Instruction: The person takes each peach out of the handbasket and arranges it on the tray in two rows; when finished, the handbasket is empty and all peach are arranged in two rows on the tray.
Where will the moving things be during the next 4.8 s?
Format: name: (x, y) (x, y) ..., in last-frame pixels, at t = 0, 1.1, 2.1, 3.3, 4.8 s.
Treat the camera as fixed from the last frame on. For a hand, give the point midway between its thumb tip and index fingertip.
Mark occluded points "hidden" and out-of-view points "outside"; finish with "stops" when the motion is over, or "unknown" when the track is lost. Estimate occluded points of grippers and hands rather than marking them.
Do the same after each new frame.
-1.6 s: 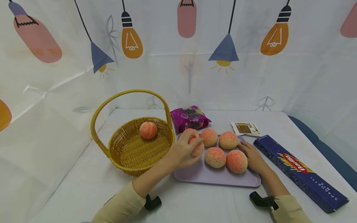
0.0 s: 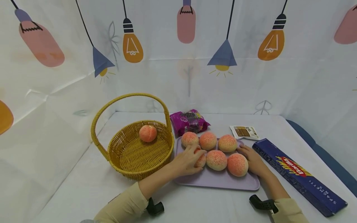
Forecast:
pink and yellow peach: (148, 134) (148, 134) (148, 134) (152, 132) (154, 139)
left hand: (206, 162) (206, 160) (201, 155) (160, 131) (154, 143)

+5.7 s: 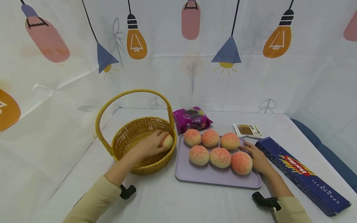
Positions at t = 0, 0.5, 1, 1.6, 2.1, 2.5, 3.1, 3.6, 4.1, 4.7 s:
pink and yellow peach: (166, 141) (167, 141) (166, 140) (166, 135) (171, 134) (182, 140) (190, 147) (187, 148) (184, 149) (183, 151)
left hand: (167, 141) (170, 141) (169, 141) (170, 137) (175, 137) (187, 144) (194, 152) (191, 152) (188, 153) (187, 155)

